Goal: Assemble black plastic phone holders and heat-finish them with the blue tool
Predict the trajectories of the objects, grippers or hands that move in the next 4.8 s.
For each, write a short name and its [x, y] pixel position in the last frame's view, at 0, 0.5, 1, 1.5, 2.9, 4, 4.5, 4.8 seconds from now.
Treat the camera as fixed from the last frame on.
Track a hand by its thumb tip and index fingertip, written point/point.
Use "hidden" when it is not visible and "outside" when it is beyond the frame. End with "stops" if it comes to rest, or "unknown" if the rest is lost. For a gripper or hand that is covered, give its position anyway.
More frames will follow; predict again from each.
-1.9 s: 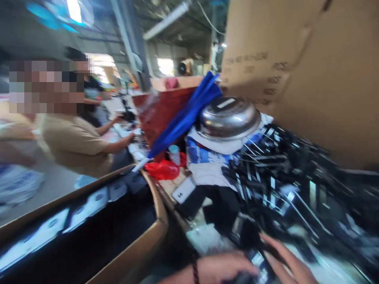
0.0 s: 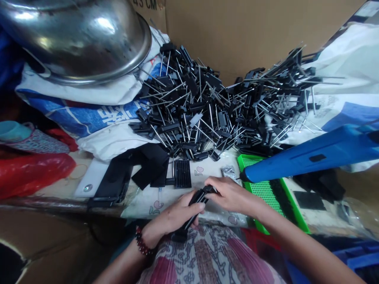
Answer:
black phone holder body with metal rods: [192, 212] [191, 209] [190, 210] [190, 213] [202, 197] [196, 202] [193, 200] [188, 197]
flat black plastic cover plate: [309, 200] [309, 200] [309, 200] [309, 200] [299, 193] [232, 200] [225, 196] [220, 199]
left hand: [204, 205]/[205, 207] [200, 201]/[204, 201] [201, 201]/[203, 200] [202, 206]/[205, 204] [212, 191]/[208, 194] [206, 191]/[202, 191] [202, 190]/[199, 189] [197, 184]/[197, 187]
right hand: [207, 192]/[207, 192] [203, 188]/[199, 188] [207, 191]/[199, 186] [205, 198]/[200, 192] [301, 197]/[301, 189] [242, 197]/[233, 183] [232, 194]/[225, 187] [224, 190]/[212, 189]

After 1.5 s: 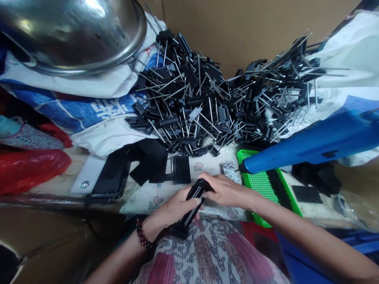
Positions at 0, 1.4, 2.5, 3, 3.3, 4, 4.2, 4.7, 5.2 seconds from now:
black phone holder body with metal rods: [189, 208] [201, 193] [195, 198] [192, 195] [187, 192] [185, 184] [190, 183] [193, 180] [191, 180]
flat black plastic cover plate: [307, 194] [296, 187] [232, 195] [224, 191] [219, 194] [211, 182] [202, 179] [196, 181] [193, 182]
left hand: [201, 202]/[204, 200] [211, 186]/[207, 189] [206, 187]/[201, 186] [201, 185]/[198, 184] [196, 180]/[196, 182] [180, 167]/[192, 168] [183, 168]/[194, 168] [188, 170]/[195, 166] [189, 171]/[193, 168]
right hand: [204, 193]/[199, 188] [297, 191]/[297, 183] [241, 192]/[232, 178] [231, 189]/[224, 183] [223, 186]/[211, 184] [209, 188]/[210, 172] [202, 186]/[203, 168] [195, 193]/[200, 170] [190, 195]/[196, 173]

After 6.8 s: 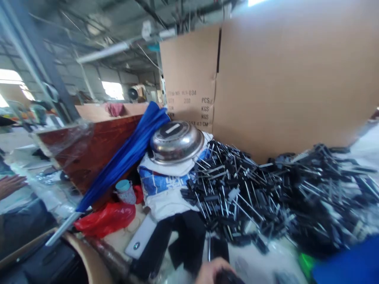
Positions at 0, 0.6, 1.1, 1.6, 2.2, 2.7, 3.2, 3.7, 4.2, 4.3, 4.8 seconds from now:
black phone holder body with metal rods: [228, 278] outside outside outside outside outside outside outside outside outside outside
blue corded electric tool: [349, 268] [349, 268] [349, 268] [349, 268] [349, 268] [349, 268] [349, 268] [349, 268] [349, 268] [337, 243] outside
right hand: [237, 268]/[233, 261] outside outside/[269, 283] outside outside outside outside outside outside/[364, 276] [340, 282]/[348, 245] outside

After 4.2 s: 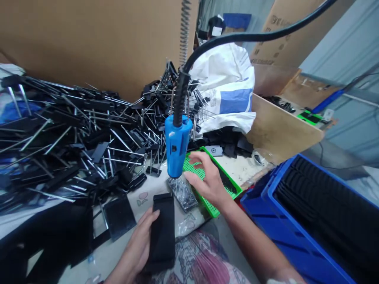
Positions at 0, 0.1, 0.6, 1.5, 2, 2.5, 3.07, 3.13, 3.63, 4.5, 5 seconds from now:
black phone holder body with metal rods: [162, 232] [168, 225] [179, 211] [181, 209] stops
flat black plastic cover plate: [162, 233] [168, 226] [179, 211] [181, 209] stops
blue corded electric tool: [177, 145] [177, 145] [207, 146] [212, 158] [213, 158] [221, 156] [201, 161] [201, 161] [200, 162] [211, 153] [212, 157]
left hand: [158, 212]/[157, 207] [165, 206]/[164, 200] [179, 196]/[177, 201] [181, 196]/[177, 201] [180, 197]/[176, 202] [180, 197]/[176, 202] [179, 197]/[176, 203] [179, 197]/[177, 202] [179, 197]/[178, 201] [180, 196]/[175, 205] [180, 196]/[174, 206]
right hand: [182, 175]/[186, 156] [172, 171]/[179, 143] [195, 156]/[200, 153] [197, 167]/[201, 170] [199, 168]/[204, 158] [203, 168]/[208, 152] [190, 173]/[194, 157] [190, 174]/[194, 158] [188, 175]/[193, 159] [198, 165]/[203, 150] [198, 168]/[203, 157]

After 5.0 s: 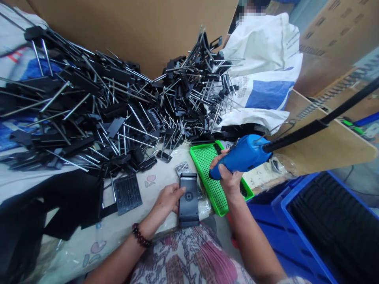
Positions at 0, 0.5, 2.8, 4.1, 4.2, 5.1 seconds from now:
black phone holder body with metal rods: [188, 200] [189, 199] [189, 203] [186, 184] stops
flat black plastic cover plate: [188, 200] [189, 199] [189, 203] [186, 184] stops
blue corded electric tool: [241, 156] [264, 154] [211, 159] [241, 153] [241, 153] [253, 155]
left hand: [189, 187]/[182, 195] [188, 187]/[182, 195] [187, 189]/[185, 195] [184, 180]/[179, 181] stops
right hand: [217, 164]/[223, 153] [226, 164]/[233, 146] [180, 176]/[179, 174] [216, 161]/[224, 149] [216, 161]/[224, 149] [225, 163]/[230, 149]

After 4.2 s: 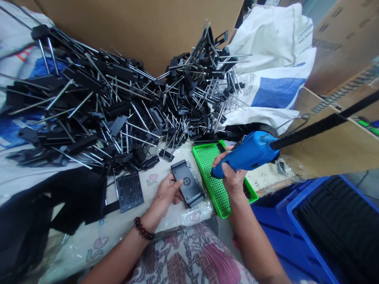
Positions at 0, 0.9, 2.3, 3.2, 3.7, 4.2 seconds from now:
blue corded electric tool: [246, 154] [259, 157] [229, 173] [239, 155] [252, 155] [242, 175]
right hand: [219, 162]/[228, 149] [228, 165]/[235, 149] [203, 196]/[201, 169] [216, 165]/[216, 166] [224, 164]/[228, 152] [205, 196]/[202, 171]

